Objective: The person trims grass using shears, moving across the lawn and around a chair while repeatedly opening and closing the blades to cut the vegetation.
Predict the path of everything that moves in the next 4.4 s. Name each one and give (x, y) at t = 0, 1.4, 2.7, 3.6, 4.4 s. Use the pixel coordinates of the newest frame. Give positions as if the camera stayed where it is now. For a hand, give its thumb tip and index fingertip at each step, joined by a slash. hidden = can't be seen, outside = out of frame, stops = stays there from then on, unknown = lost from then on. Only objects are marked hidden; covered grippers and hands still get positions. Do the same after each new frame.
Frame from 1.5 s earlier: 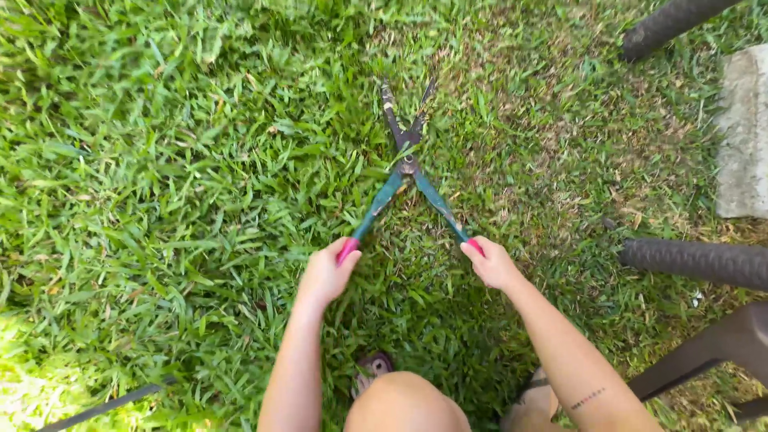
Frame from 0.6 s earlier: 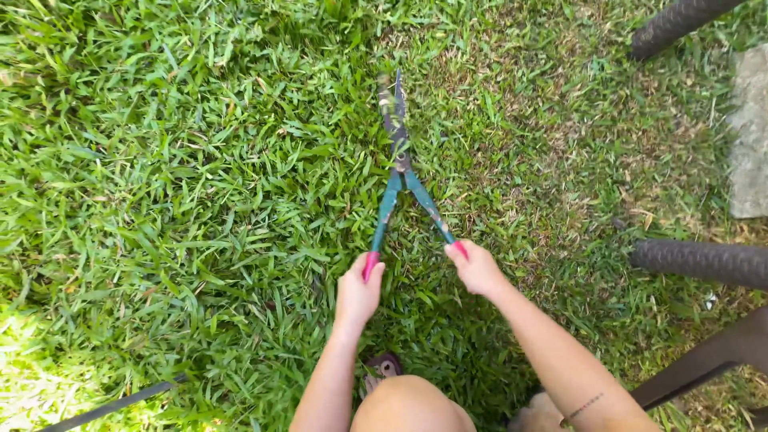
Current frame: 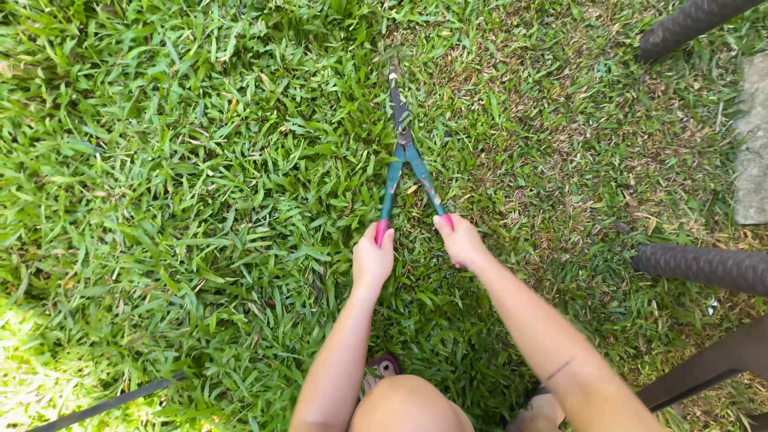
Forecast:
teal garden shears with pink grips: (404, 144) (370, 85) (350, 80) (311, 99) (379, 201)
left hand: (389, 230)/(382, 227) (344, 177)/(337, 173) (343, 168)/(336, 164) (313, 189)/(307, 183) (344, 320)/(336, 305)
right hand: (435, 218)/(443, 233) (432, 152)/(443, 164) (389, 147)/(402, 157) (364, 163)/(374, 171) (483, 244)/(497, 245)

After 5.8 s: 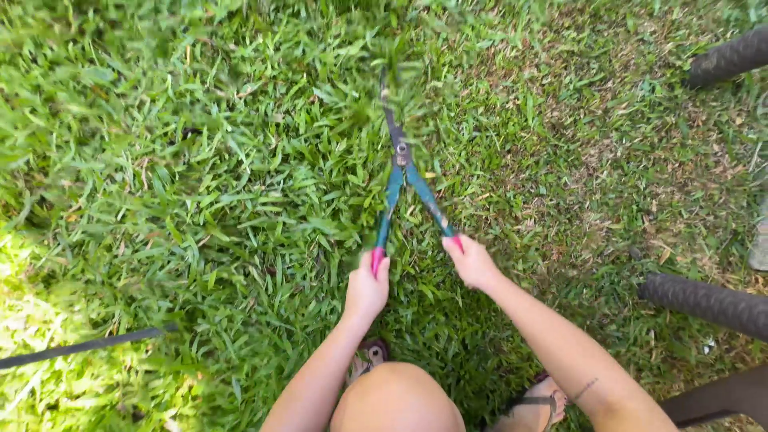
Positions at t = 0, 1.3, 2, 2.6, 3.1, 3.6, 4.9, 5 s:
teal garden shears with pink grips: (402, 158) (261, 168) (424, 199) (424, 185) (420, 158) (414, 126) (393, 59) (380, 65)
left hand: (386, 260)/(379, 257) (339, 267)/(338, 262) (356, 282)/(350, 269) (380, 276)/(371, 267) (364, 247)/(358, 236) (372, 218)/(354, 210) (369, 146)/(355, 158) (369, 154)/(355, 166)
right hand: (445, 246)/(450, 257) (371, 228)/(388, 219) (480, 278)/(487, 289) (460, 273)/(463, 288) (484, 232)/(491, 243) (466, 203)/(472, 220) (425, 124)/(440, 135) (415, 129)/(433, 137)

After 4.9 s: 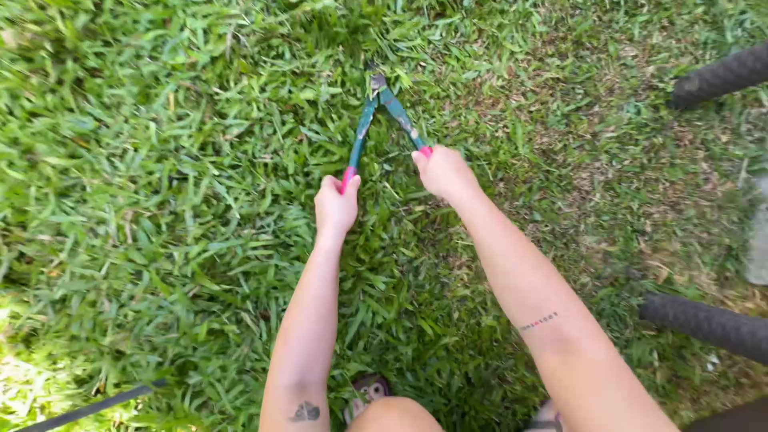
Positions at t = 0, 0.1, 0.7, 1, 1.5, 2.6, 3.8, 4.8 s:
teal garden shears with pink grips: (378, 88) (364, 94) (365, 130) (455, 145) (180, 288) (432, 162) (577, 141) (178, 206)
left hand: (357, 178)/(343, 190) (357, 187)/(344, 199) (373, 243)/(367, 234) (408, 218)/(395, 213) (292, 345)/(293, 335) (409, 268)/(400, 256) (491, 206)/(488, 190) (262, 318)/(260, 309)
right hand: (415, 154)/(432, 163) (404, 160)/(424, 166) (426, 224)/(435, 219) (458, 223)/(454, 239) (295, 314)/(316, 296) (469, 255)/(468, 263) (539, 243)/(544, 252) (312, 259)/(307, 246)

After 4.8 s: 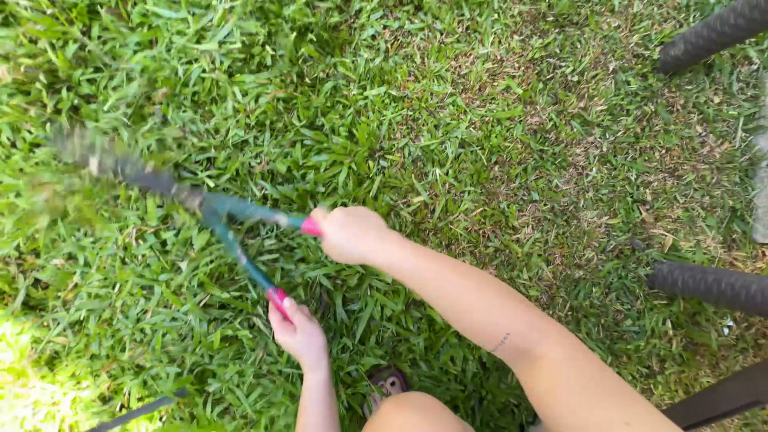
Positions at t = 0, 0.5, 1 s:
teal garden shears with pink grips: (200, 200) (454, 122) (205, 252)
left hand: (287, 303)/(284, 296) (404, 210)/(391, 201) (303, 338)/(295, 328)
right hand: (328, 237)/(322, 227) (472, 223)/(477, 221) (341, 278)/(336, 265)

